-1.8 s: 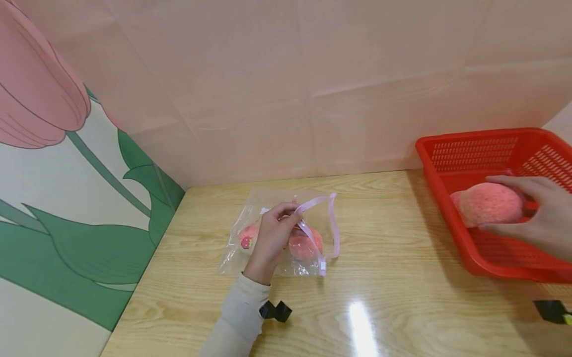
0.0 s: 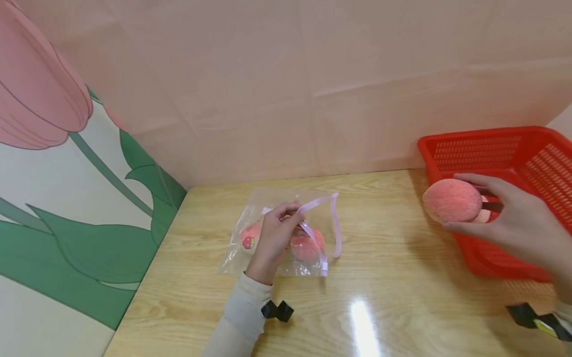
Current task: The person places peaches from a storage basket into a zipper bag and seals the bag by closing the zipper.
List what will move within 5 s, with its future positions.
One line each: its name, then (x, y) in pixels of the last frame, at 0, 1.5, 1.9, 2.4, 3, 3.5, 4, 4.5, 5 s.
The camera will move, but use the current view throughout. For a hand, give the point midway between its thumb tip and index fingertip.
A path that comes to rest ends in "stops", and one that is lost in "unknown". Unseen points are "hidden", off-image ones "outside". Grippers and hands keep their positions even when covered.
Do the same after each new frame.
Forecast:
pink peach: (452, 201) (350, 222) (335, 224) (330, 222) (327, 227) (323, 232) (322, 230) (322, 232) (306, 235)
right hand: (461, 202) (360, 223) (348, 225) (343, 224) (337, 230) (334, 236) (334, 233) (338, 230) (328, 235)

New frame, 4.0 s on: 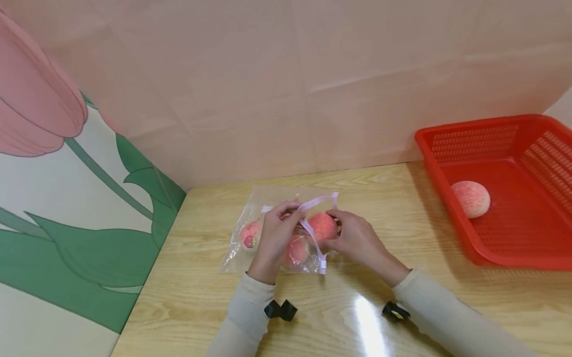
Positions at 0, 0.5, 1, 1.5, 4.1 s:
pink peach: (323, 227) (323, 228) (307, 233) stops
right hand: (335, 229) (339, 227) (329, 231) (345, 226) (480, 194)

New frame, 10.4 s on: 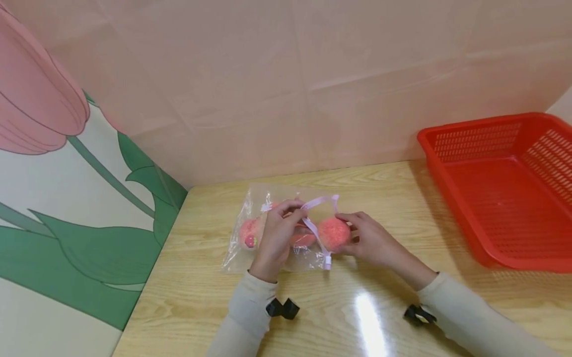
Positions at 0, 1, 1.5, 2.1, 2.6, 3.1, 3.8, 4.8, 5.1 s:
clear zipper bag with pink seal: (286, 230) (286, 230) (286, 230) (285, 230) (284, 230) (285, 232) (288, 232) (317, 228) (325, 227)
pink peach: (302, 234) (302, 234) (302, 234) hidden hidden hidden hidden (302, 215) (311, 212)
pink peach: (333, 233) (322, 233) (317, 232) (315, 232) (309, 234) (309, 234) (309, 234) (327, 235) (330, 237)
left hand: (318, 208) (318, 208) (317, 208) (317, 207) (316, 207) (327, 215) (304, 231) (296, 227) (298, 222)
right hand: (346, 232) (338, 230) (336, 230) (341, 235) (335, 233) (353, 204) (349, 200) (388, 211) (399, 226)

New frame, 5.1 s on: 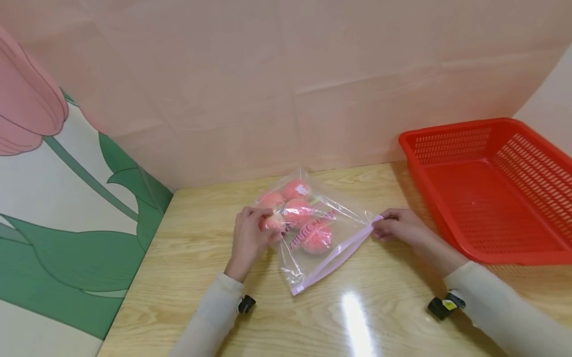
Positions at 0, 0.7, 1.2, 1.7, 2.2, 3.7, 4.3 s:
clear zipper bag with pink seal: (312, 227) (324, 220) (325, 214) (328, 212) (328, 211) (326, 197) (326, 208)
pink peach: (298, 212) (314, 204) (319, 199) (321, 196) (323, 196) (326, 193) (326, 200)
pink peach: (316, 237) (320, 233) (320, 227) (321, 223) (323, 224) (319, 206) (320, 224)
left hand: (285, 223) (298, 205) (304, 195) (300, 197) (297, 246) (284, 220) (289, 240)
right hand: (382, 225) (395, 246) (394, 251) (399, 228) (387, 242) (397, 218) (386, 234)

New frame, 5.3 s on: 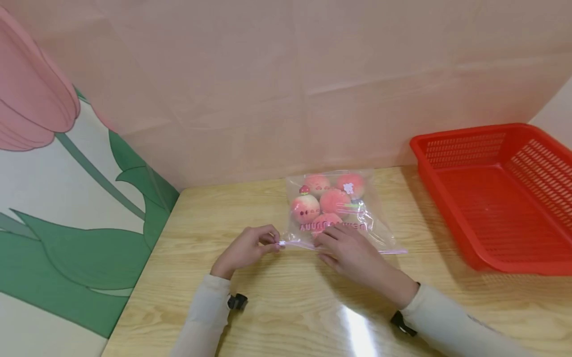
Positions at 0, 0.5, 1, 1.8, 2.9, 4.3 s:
right hand: (328, 251) (298, 245) (294, 250) (301, 249) stops

